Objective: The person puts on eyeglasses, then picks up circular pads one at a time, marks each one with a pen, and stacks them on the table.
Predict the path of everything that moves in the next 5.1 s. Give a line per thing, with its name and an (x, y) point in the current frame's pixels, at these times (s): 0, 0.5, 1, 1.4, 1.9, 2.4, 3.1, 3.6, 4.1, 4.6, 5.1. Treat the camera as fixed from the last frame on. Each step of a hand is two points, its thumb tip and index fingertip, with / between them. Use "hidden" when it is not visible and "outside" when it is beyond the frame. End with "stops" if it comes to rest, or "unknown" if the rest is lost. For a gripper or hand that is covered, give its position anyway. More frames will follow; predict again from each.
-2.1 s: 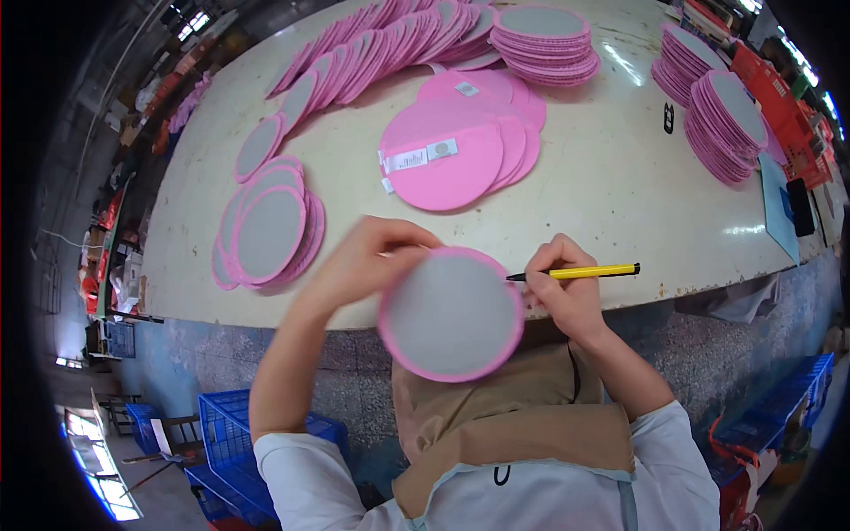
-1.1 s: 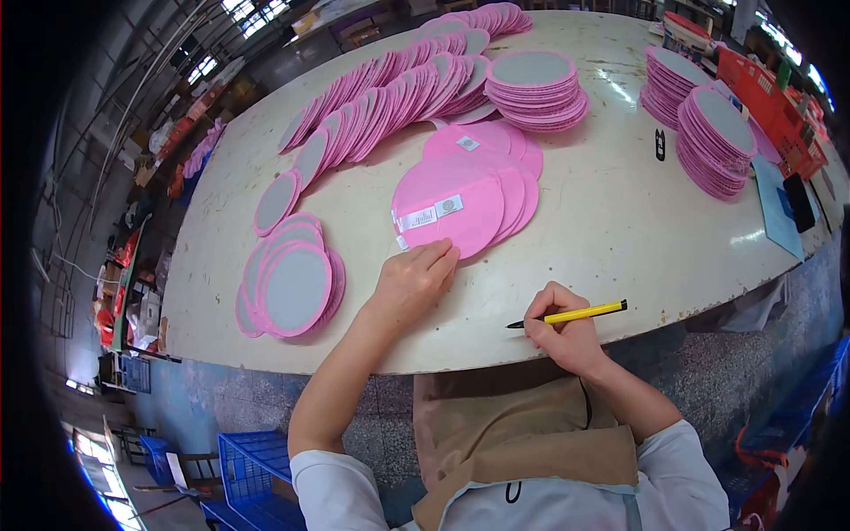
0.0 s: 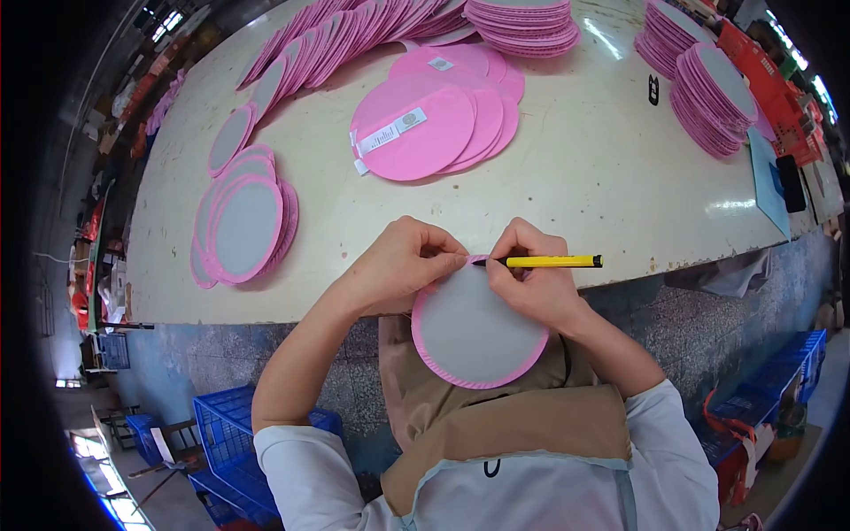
yellow pen with black tip: (538, 262) (536, 260) (553, 245) (552, 251) (550, 253) (570, 291) (533, 262) (561, 246) (557, 249) (554, 253) (560, 255)
round pink and grey pad: (479, 323) (479, 324) (237, 215) (237, 215) (237, 215) (237, 215) (237, 215) (237, 215) hidden hidden hidden
round pink and grey pad: (413, 129) (413, 129) (413, 129) (413, 129) (411, 123) (448, 224) (478, 318) (430, 290) (237, 214) stops
round pink and grey pad: hidden hidden hidden hidden hidden (406, 124) (406, 124) (406, 124) (406, 124) (406, 124) (412, 140)
left hand: (456, 266)/(460, 270) (448, 261)/(454, 268) (229, 163)/(228, 147) (425, 177)/(422, 162) (406, 184)/(413, 164) (395, 191)/(400, 170) (458, 262)/(462, 266) (389, 229)/(401, 227) (354, 176)/(355, 151) (392, 179)/(398, 162) (387, 185)/(400, 167)
right hand: (492, 269)/(501, 266) (496, 266)/(503, 266) (506, 255)/(515, 254) (507, 261)/(514, 257) (504, 263)/(512, 259) (516, 290)/(525, 285) (490, 266)/(498, 265) (512, 252)/(521, 251) (512, 255)/(521, 254) stops

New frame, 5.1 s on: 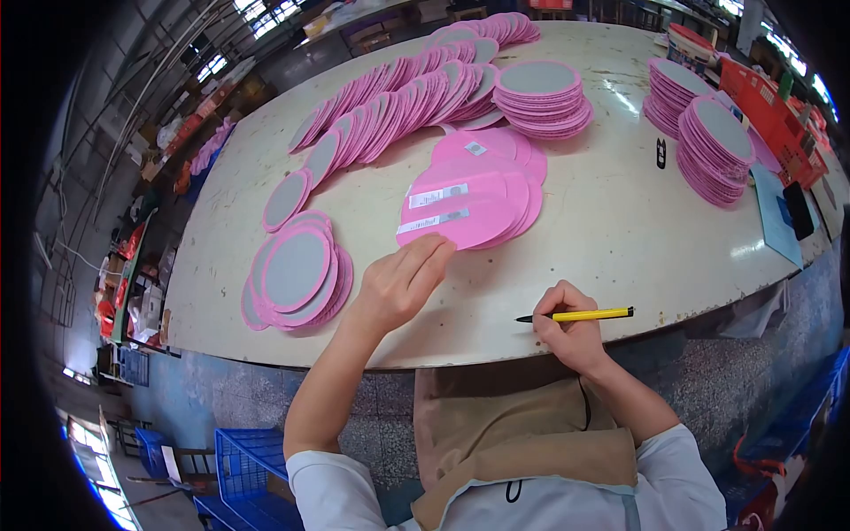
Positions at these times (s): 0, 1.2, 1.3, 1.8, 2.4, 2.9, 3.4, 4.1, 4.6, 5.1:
yellow pen with black tip: (575, 316) (553, 327) (554, 325) (574, 307) (572, 314) (570, 315) (581, 322) (551, 312) (561, 310) (572, 305)
round pink and grey pad: (456, 223) (508, 377) (508, 376) (311, 268) (311, 268) (311, 268) (311, 268) (311, 268) (311, 268) hidden
round pink and grey pad: (449, 190) (449, 190) (449, 190) (449, 190) (449, 190) (455, 199) (457, 213) (509, 367) (499, 369) (306, 281)
left hand: (434, 258)/(445, 244) (488, 325)/(491, 328) (488, 324)/(491, 328) (282, 224)/(289, 217) (448, 246)/(453, 233) (442, 248)/(447, 238) (403, 203)/(410, 186) (490, 312)/(494, 313) (480, 312)/(489, 310) (285, 232)/(286, 224)
right hand: (537, 322)/(543, 319) (519, 330)/(524, 328) (521, 328)/(526, 327) (537, 317)/(545, 312) (533, 322)/(540, 320) (531, 323)/(538, 322) (538, 328)/(546, 324) (516, 317)/(523, 316) (526, 316)/(530, 314) (537, 310)/(541, 306)

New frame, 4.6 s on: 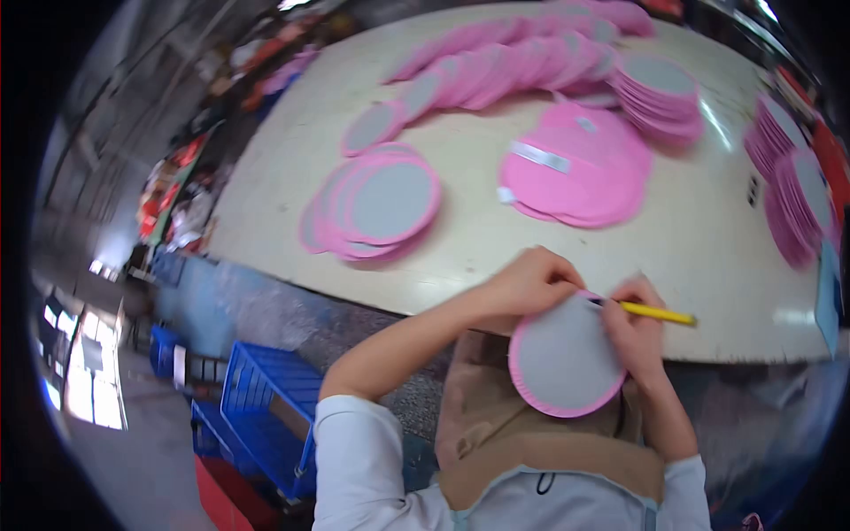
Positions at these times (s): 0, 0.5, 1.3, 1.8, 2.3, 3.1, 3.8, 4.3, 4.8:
yellow pen with black tip: (644, 311) (656, 309) (651, 314) (652, 314) (658, 322) (639, 324) (646, 317) stops
round pink and grey pad: (568, 353) (387, 210) (393, 215) (393, 215) (393, 215) (393, 215) (393, 215) hidden hidden
round pink and grey pad: (555, 173) (555, 173) (555, 173) (586, 186) (598, 201) (568, 366) (560, 355) (405, 207) (405, 207)
left hand: (565, 289)/(573, 290) (376, 154)/(378, 147) (538, 206)/(546, 193) (569, 227)/(582, 216) (573, 240)/(592, 235) (568, 309)/(567, 314) (555, 293)/(560, 298) (448, 174)/(458, 161) (581, 232)/(590, 221)

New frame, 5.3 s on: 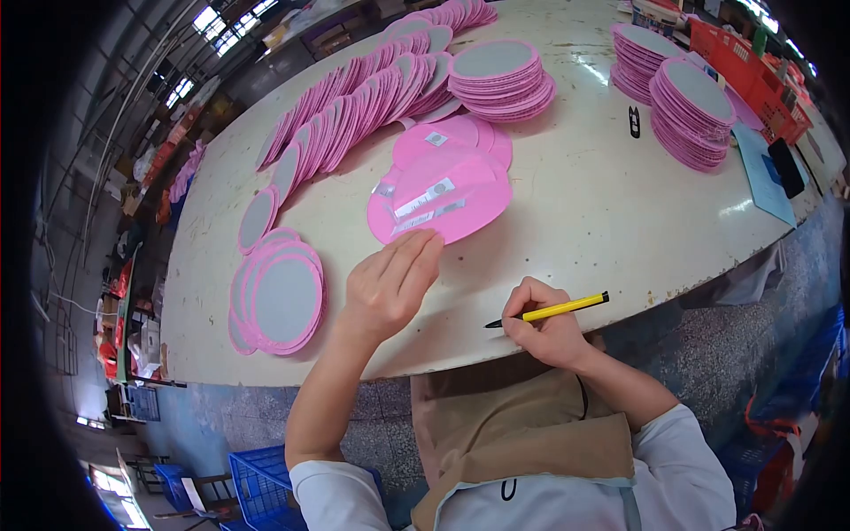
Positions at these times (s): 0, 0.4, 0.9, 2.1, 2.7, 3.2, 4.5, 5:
yellow pen with black tip: (549, 311) (556, 337) (534, 320) (559, 294) (556, 298) (555, 302) (534, 311) (534, 312)
round pink and grey pad: (449, 212) (472, 349) (492, 373) (286, 301) stops
round pink and grey pad: (442, 178) (442, 178) (442, 178) (442, 178) (442, 178) (445, 194) (490, 370) (490, 371)
left hand: (425, 255)/(432, 239) (438, 300)/(447, 289) (468, 326)/(473, 328) (505, 421)/(510, 410) (448, 247)/(446, 232) (454, 245)/(451, 234) (469, 319)/(471, 325) (469, 322)/(476, 323)
right hand: (509, 327)/(514, 321) (508, 342)/(512, 337) (496, 327)/(502, 324) (518, 304)/(524, 298) (515, 307)/(521, 302) (514, 313)/(520, 307) (496, 323)/(502, 320) (501, 319)/(506, 319)

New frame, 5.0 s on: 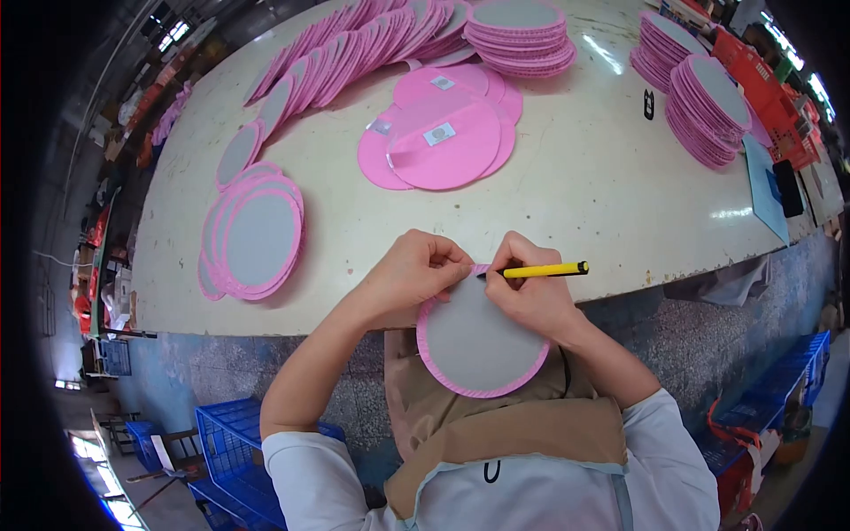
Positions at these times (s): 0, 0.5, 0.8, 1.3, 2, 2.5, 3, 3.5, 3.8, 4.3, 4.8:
yellow pen with black tip: (534, 271) (572, 248) (570, 253) (571, 255) (560, 289) (526, 277) (558, 257) (550, 263) (548, 268) stops
round pink and grey pad: (482, 331) (262, 236) (262, 236) (262, 236) (262, 236) (262, 236) (262, 236) hidden hidden hidden hidden
round pink and grey pad: (442, 139) (442, 139) (442, 139) (440, 136) (470, 316) (479, 336) (383, 282) (283, 221) stops
round pink and grey pad: hidden hidden hidden hidden (442, 133) (442, 133) (442, 133) (442, 133) (442, 128) (443, 152) (474, 309)
left hand: (461, 275)/(468, 277) (232, 183)/(233, 165) (435, 196)/(441, 172) (432, 189)/(447, 172) (443, 264)/(450, 262) unknown
right hand: (497, 275)/(503, 275) (529, 252)/(536, 248) (529, 258)/(535, 253) (527, 261)/(536, 260) (510, 289)/(516, 284) (489, 284)/(497, 281) (511, 266)/(521, 265) (506, 272)/(513, 268) (504, 276)/(512, 272) (509, 283)/(517, 278) (504, 275)/(513, 271)

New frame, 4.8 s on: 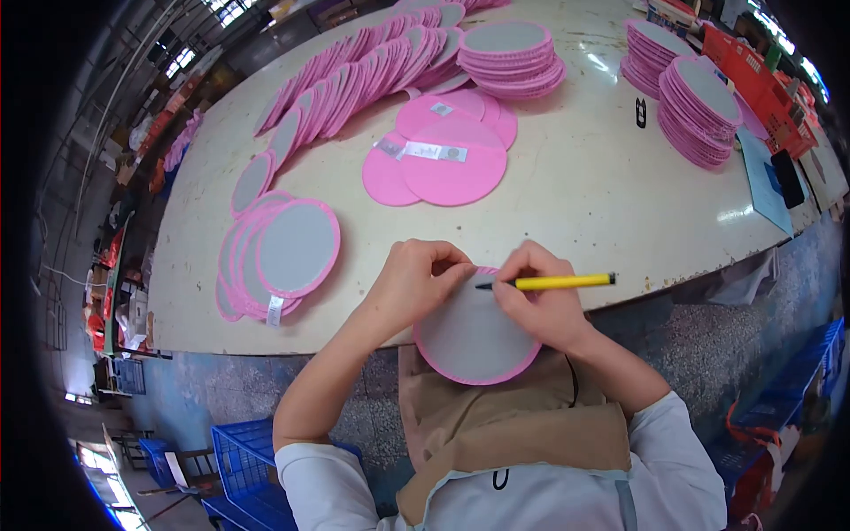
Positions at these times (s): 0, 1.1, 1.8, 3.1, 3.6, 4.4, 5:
yellow pen with black tip: (547, 283) (551, 269) (567, 272) (581, 302) (528, 281) (551, 263) (460, 142)
round pink and grey pad: (477, 324) (448, 311) (374, 293) (253, 242) (253, 242) (253, 242) hidden
round pink and grey pad: (453, 161) (453, 161) (453, 161) (472, 210) (483, 334) (415, 305) (261, 234)
left hand: (455, 273)/(460, 272) (423, 262)/(430, 261) (330, 234)/(340, 225) (410, 206)/(421, 179) (457, 279)/(464, 282) (375, 244)/(388, 239) (409, 221)/(375, 167)
right hand: (502, 290)/(509, 286) (506, 276)/(514, 276) (519, 272)/(526, 272) (533, 299)/(543, 294) (491, 289)/(497, 284) (505, 257)/(506, 255) (458, 131)/(454, 124)

